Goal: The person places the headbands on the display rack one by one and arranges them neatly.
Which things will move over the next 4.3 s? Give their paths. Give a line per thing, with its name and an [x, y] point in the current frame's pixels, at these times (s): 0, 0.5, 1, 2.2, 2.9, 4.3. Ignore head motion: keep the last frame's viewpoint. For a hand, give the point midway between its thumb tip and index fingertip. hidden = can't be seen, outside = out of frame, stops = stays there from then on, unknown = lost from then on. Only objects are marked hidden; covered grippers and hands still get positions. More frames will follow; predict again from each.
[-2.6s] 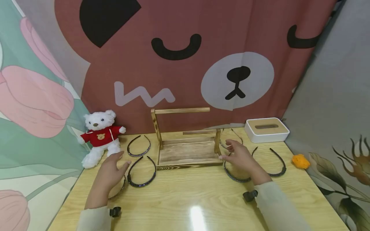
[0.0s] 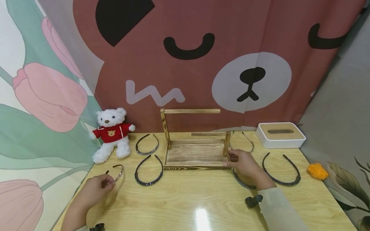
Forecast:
champagne rhinestone headband: [116, 173] [115, 169] [123, 155] [154, 107] [170, 98] [176, 118]
left hand: [116, 185] [109, 164] [116, 145] [147, 105] [166, 96] [176, 117]

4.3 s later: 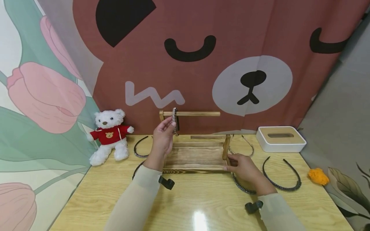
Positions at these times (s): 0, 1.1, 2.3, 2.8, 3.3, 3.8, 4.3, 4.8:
navy beaded headband: [138, 169] [147, 175] [144, 171] [147, 161] [140, 132] [147, 104] [160, 102] [164, 107]
left hand: [176, 120] [147, 182] [142, 181] [140, 150] [130, 127] [139, 102] [156, 98] [161, 104]

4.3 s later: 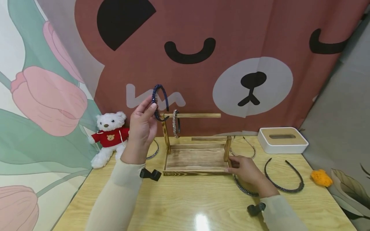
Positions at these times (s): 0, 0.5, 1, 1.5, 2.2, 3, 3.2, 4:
navy beaded headband: [160, 103] [164, 108] [170, 121] stops
left hand: [156, 99] [162, 105] [169, 117] [172, 120] [174, 121] [153, 147] [149, 153] [146, 160]

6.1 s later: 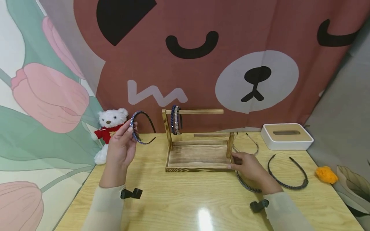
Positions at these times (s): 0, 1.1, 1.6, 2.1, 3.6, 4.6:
light blue rhinestone headband: [143, 128] [160, 98] [162, 103] [167, 117] [168, 120] [168, 120]
left hand: [133, 123] [152, 92] [157, 98] [165, 111] [163, 118] [170, 159]

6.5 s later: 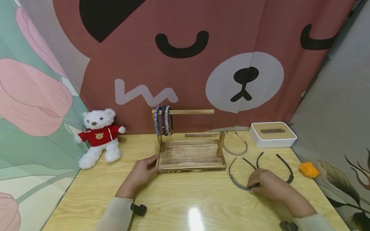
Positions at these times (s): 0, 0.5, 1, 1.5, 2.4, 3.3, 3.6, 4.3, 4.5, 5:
blue rhinestone headband: [243, 175] [243, 166] [242, 149] [238, 129] [206, 113] [176, 123] stops
right hand: [250, 192] [250, 177] [248, 147] [244, 126] [210, 111] [175, 117] [174, 116] [180, 118] [187, 120] [218, 138]

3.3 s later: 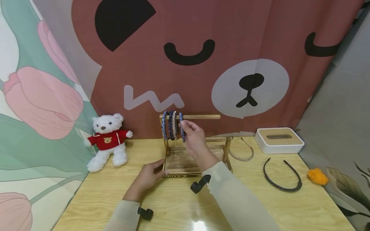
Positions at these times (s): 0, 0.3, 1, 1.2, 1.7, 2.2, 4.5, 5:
black toothed headband: [282, 175] [282, 175] [282, 175] [282, 175] [282, 175] [282, 175] hidden [252, 124]
right hand: [182, 121] [181, 121] [186, 122] [194, 124] [224, 143] [264, 171] unknown

